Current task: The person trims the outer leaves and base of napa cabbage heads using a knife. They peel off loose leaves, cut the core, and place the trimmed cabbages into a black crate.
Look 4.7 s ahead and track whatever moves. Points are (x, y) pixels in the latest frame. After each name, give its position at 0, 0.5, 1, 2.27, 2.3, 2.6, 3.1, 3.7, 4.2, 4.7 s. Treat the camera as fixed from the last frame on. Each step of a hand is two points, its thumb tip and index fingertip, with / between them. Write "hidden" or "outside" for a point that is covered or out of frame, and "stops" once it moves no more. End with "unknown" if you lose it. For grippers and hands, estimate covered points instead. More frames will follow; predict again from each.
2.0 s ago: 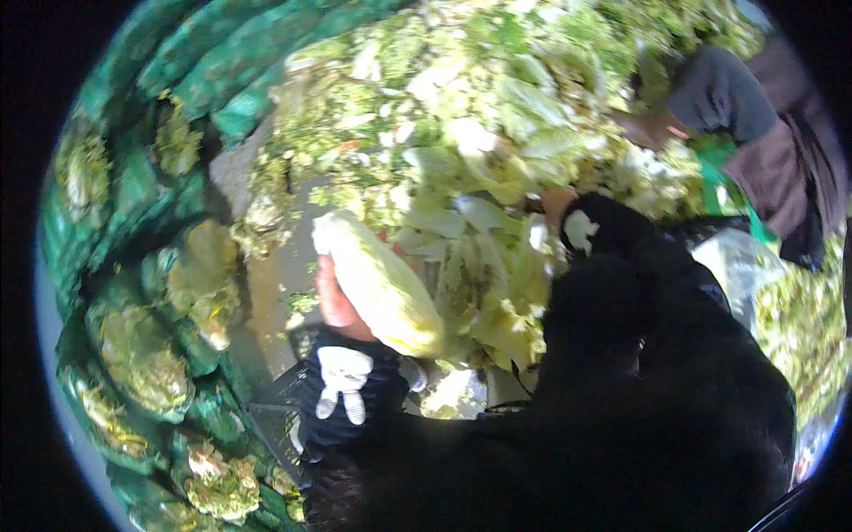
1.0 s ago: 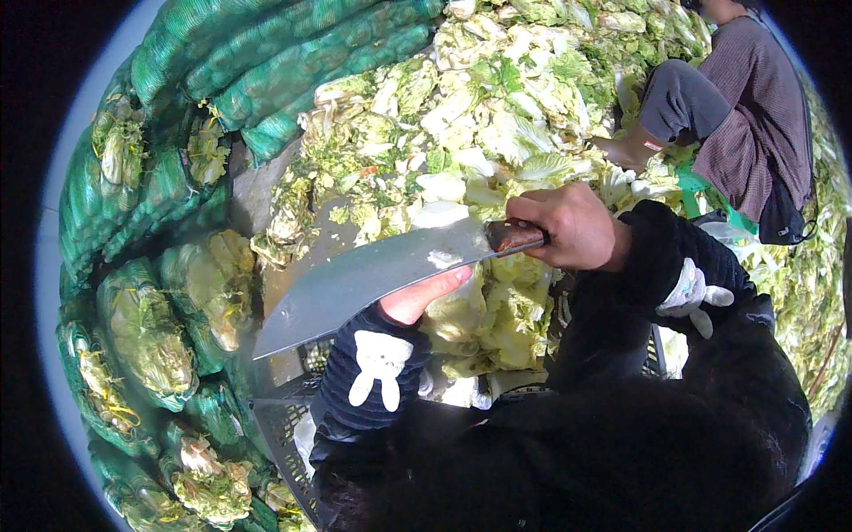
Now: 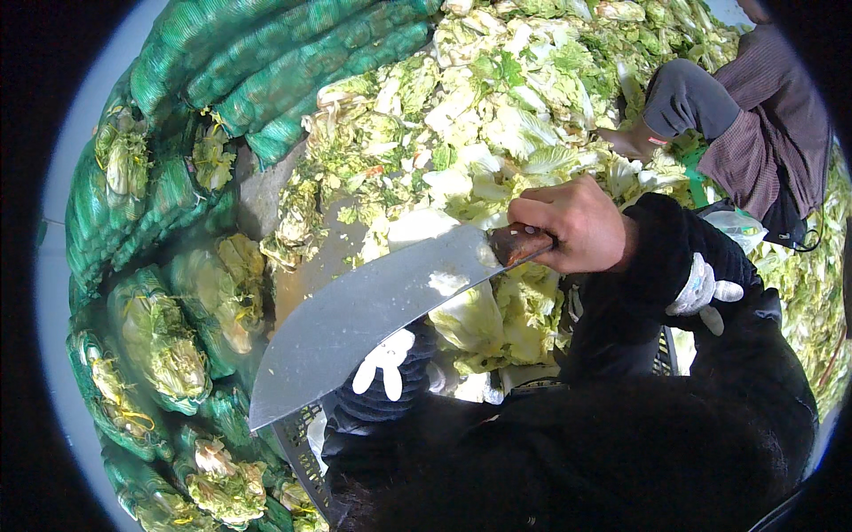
large kitchen knife: (393, 293) (396, 243) (397, 235) (390, 285) (390, 285) (380, 286) (499, 199) (495, 215) (483, 222) (483, 222)
pale trimmed napa cabbage: (446, 279) (445, 271) (446, 267) (438, 264) (438, 264) (445, 275) (404, 231) (368, 241) (379, 238) (371, 237)
left hand: (445, 292)/(465, 234) (466, 276)/(442, 218) (464, 265)/(442, 223) (435, 300)/(443, 245) (434, 301)/(444, 245) (428, 299)/(449, 239) (334, 218)/(364, 193) (303, 242)/(329, 191) (324, 238)/(343, 188) (315, 238)/(332, 190)
right hand: (529, 246)/(526, 224) (548, 236)/(546, 216) (529, 237)/(525, 214) (517, 242)/(514, 221) (517, 242)/(515, 220) (519, 245)/(521, 226) (538, 212)/(542, 201) (516, 216)/(521, 200) (437, 280)/(432, 253) (432, 260)/(430, 248)

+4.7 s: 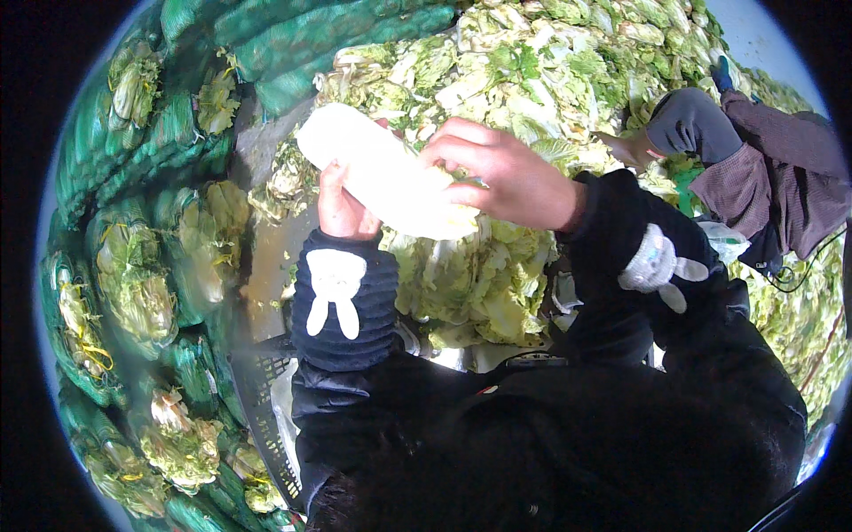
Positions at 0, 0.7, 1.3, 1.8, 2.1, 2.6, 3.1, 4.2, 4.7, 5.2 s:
large kitchen knife: (480, 196) (480, 196) (480, 196) (480, 196) (480, 196) (480, 196) (480, 196) (468, 117) (481, 86) (469, 158)
pale trimmed napa cabbage: (386, 170) (384, 170) (420, 114) (371, 153) (268, 400) (320, 472) (331, 449) hidden hidden hidden
left hand: (335, 156)/(356, 120) (332, 150)/(355, 124) (301, 153)/(347, 134) (295, 175)/(327, 137) (235, 418)/(241, 385) (318, 465)/(323, 455) (233, 449)/(228, 449) (474, 99)/(472, 88) (450, 102)/(454, 86) (421, 223)/(413, 188)
right hand: (452, 189)/(452, 176) (472, 216)/(462, 195) (494, 139)/(452, 124) (479, 165)/(458, 150) (510, 142)/(506, 134) (484, 160)/(486, 155) (573, 178)/(567, 168) (509, 165)/(513, 161) (476, 129)/(482, 127) (490, 181)/(501, 184)

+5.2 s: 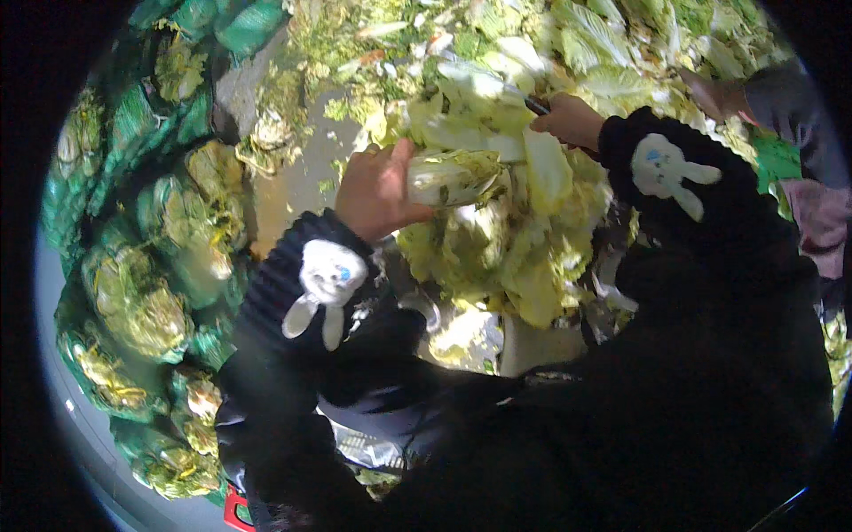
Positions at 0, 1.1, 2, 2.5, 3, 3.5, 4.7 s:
large kitchen knife: (499, 85) (482, 154) (551, 139) (551, 84) outside outside (406, 41)
small browned napa cabbage: (453, 180) (482, 192) (491, 200) (505, 243) (493, 238) stops
leafy green napa cabbage: hidden hidden hidden hidden hidden (378, 8) (344, 95)
left hand: (427, 205)/(412, 155) (497, 202)/(474, 168) (498, 213)/(483, 172) (504, 208)/(488, 180) (448, 116)/(432, 94) (354, 129)/(347, 104) (308, 146)/(311, 149)
right hand: (529, 125)/(545, 128) (540, 190)/(539, 173) (585, 173)/(590, 168) (599, 143)/(605, 132) (637, 17)/(648, 20) outside (443, 36)/(450, 34)

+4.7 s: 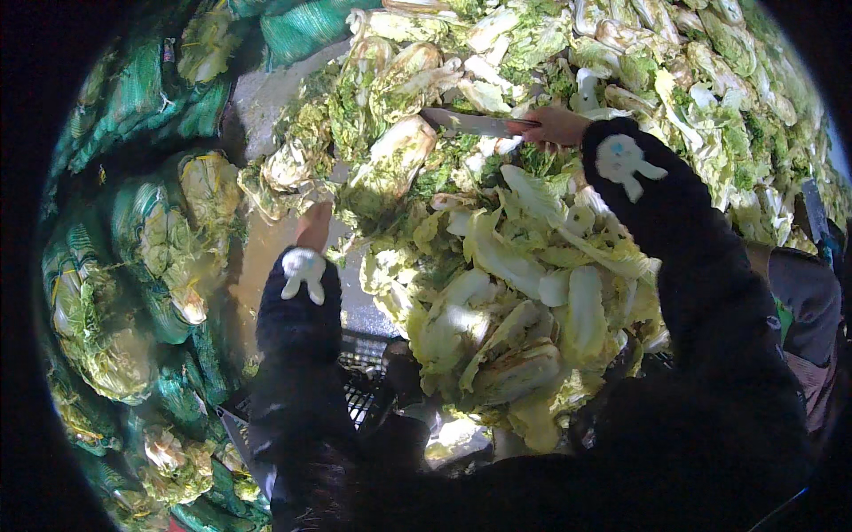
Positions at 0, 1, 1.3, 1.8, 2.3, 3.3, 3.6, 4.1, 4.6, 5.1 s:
large kitchen knife: (475, 124) (487, 171) (527, 236) (541, 227) (531, 260) (559, 255) (554, 255) (564, 278) (567, 272) (556, 252)
leafy green napa cabbage: (390, 165) (411, 198) (469, 272) (424, 252) (435, 258) (488, 295) (488, 295) (498, 291) (502, 288) (495, 278)
left hand: (327, 205)/(327, 206) (367, 237)/(364, 217) (418, 310)/(416, 293) (365, 246)/(355, 241) (383, 282)/(377, 262) (484, 335)/(457, 314) (483, 335)/(459, 314) (487, 332)/(462, 310) (488, 326)/(462, 306) (491, 319)/(462, 300)
right hand: (524, 139)/(527, 137) (532, 199)/(535, 190) (589, 271)/(590, 251) (584, 260)/(588, 255) (568, 297)/(571, 285) (594, 317)/(596, 303) (590, 319)/(590, 305) (591, 337)/(588, 325) (594, 317)/(594, 313) (590, 314)/(594, 316)

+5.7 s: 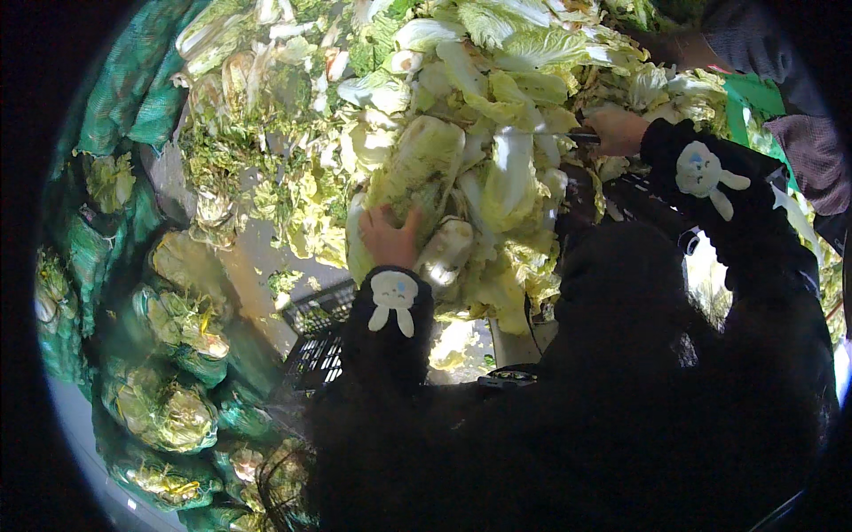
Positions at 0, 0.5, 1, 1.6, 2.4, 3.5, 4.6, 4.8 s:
large kitchen knife: (539, 134) (526, 153) (493, 111) (446, 93) (479, 118) (502, 103) (490, 121) (492, 129)
left hand: (416, 212)/(385, 207) (398, 186)/(371, 178) (404, 163)/(377, 148) (380, 190)/(357, 189) (424, 190)/(403, 171) (406, 186)/(387, 164) (391, 179)/(390, 157) (395, 182)/(393, 161)
right hand: (600, 150)/(589, 136) (606, 151)/(598, 139) (581, 102)/(572, 92) (513, 92)/(517, 88) (539, 136)/(539, 128) (584, 83)/(575, 75) (563, 95)/(553, 89) (559, 102)/(549, 95)

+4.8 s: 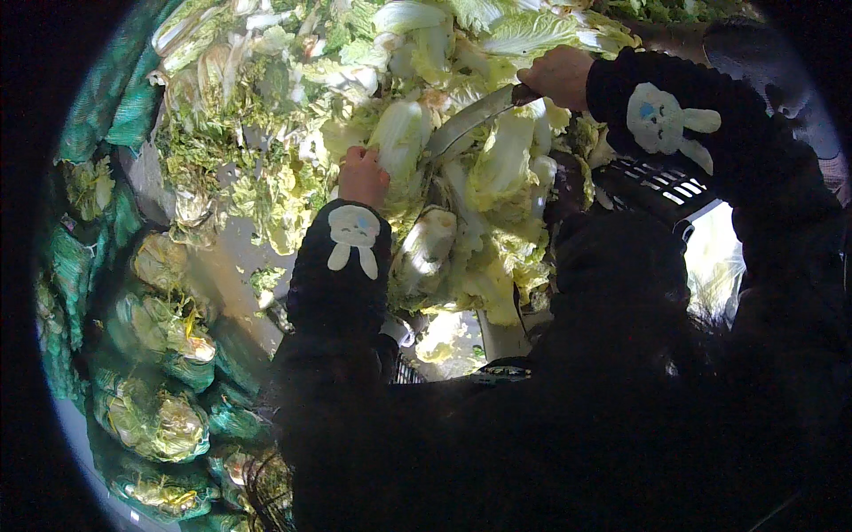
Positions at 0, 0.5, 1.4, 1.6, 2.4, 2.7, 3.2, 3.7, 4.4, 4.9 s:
large kitchen knife: (477, 114) (497, 103) (453, 137) (514, 151) (500, 97) (530, 53) (617, 36) (631, 30) (568, 71) (414, 139)
leafy green napa cabbage: (398, 149) (400, 138) (404, 151) (402, 154) (397, 164) (397, 164) (397, 164) (397, 164) (394, 166) (395, 136)
left hand: (376, 172)/(374, 151) (396, 154)/(375, 132) (400, 193)/(364, 152) (439, 211)/(421, 168) (270, 119)/(273, 96) (285, 74)/(267, 59) (533, 56)/(514, 7) unknown
right hand: (547, 86)/(537, 80) (569, 95)/(556, 78) (532, 185)/(533, 177) (558, 190)/(558, 184) (558, 160)/(562, 158) (575, 143)/(582, 149) (630, 131)/(630, 136) (630, 122)/(632, 131) (594, 152)/(595, 145) (521, 173)/(513, 151)

